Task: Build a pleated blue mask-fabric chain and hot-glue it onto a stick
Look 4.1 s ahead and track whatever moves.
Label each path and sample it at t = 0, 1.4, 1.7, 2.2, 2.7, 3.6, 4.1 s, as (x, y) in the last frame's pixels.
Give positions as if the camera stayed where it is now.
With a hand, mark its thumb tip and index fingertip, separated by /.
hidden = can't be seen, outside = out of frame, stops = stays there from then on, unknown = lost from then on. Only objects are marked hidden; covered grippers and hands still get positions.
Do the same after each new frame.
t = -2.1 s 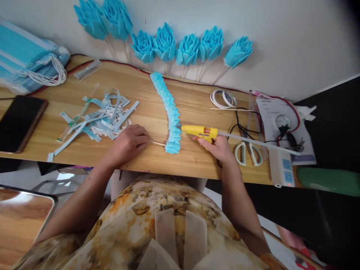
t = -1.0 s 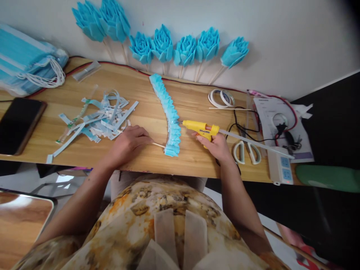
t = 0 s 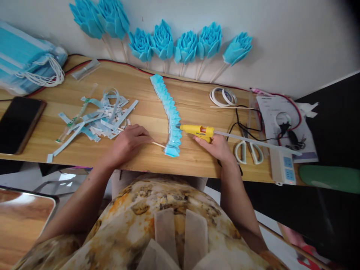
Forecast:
yellow hot glue gun: (199, 132) (207, 126) (207, 125) (200, 125) (199, 129) (199, 128) (196, 130)
left hand: (147, 139)/(154, 141) (147, 138)/(153, 139) (146, 138)/(150, 140) (140, 141)/(146, 143) stops
right hand: (195, 139)/(196, 140) (201, 132)/(200, 131) (201, 132)/(198, 130) (195, 133)/(190, 130) (195, 136)/(194, 135) (194, 136)/(192, 136) (191, 138)/(190, 135)

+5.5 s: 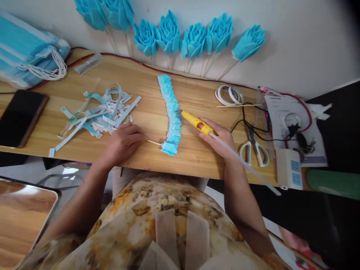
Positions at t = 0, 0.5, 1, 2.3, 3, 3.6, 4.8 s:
yellow hot glue gun: (197, 123) (202, 122) (200, 122) (208, 110) (201, 111) (200, 110) (201, 106)
right hand: (200, 134)/(198, 120) (203, 131)/(205, 125) (202, 131)/(203, 125) (211, 120)/(208, 115) (206, 119)/(204, 117) (205, 119)/(203, 117) (205, 116)/(202, 115)

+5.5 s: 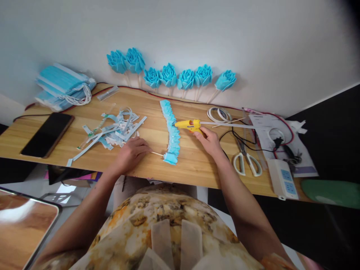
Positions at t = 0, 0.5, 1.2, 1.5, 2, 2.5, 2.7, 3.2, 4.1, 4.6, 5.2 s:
yellow hot glue gun: (190, 125) (193, 114) (194, 116) (191, 118) (196, 115) (189, 118) (189, 119) (192, 117) (190, 118) (192, 115) (187, 118)
right hand: (194, 132)/(192, 130) (198, 121)/(196, 122) (199, 121)/(195, 122) (196, 123)/(194, 124) (200, 120)/(197, 123) (194, 125)/(191, 126) (194, 125)/(192, 126) (194, 125)/(192, 124) (192, 125)/(191, 124) (194, 123)/(194, 125) (190, 126)/(190, 127)

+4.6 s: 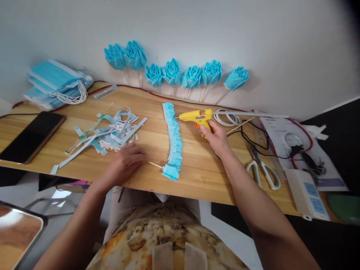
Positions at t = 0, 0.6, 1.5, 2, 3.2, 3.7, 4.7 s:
right hand: (201, 126)/(200, 128) (196, 128)/(196, 130) (199, 122)/(197, 126) (197, 123)/(197, 128) (199, 121)/(198, 125) (196, 123)/(196, 120) (198, 121)/(197, 117)

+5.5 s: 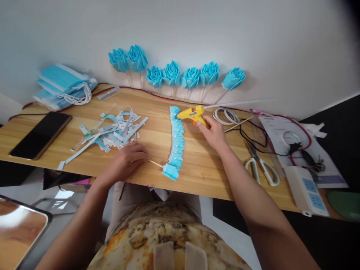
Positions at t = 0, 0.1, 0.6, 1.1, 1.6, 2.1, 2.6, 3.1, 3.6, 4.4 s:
yellow hot glue gun: (192, 114) (194, 113) (195, 111) (191, 112) (200, 110) (201, 110) (207, 109) (201, 108) (199, 109) (197, 111)
right hand: (198, 123)/(196, 119) (199, 121)/(197, 118) (198, 120)/(197, 115) (196, 121)/(194, 116) (203, 116)/(201, 114) (205, 116)/(202, 114) (210, 114)/(207, 115) (204, 116)/(202, 112) (203, 116)/(201, 114) (201, 117)/(199, 115)

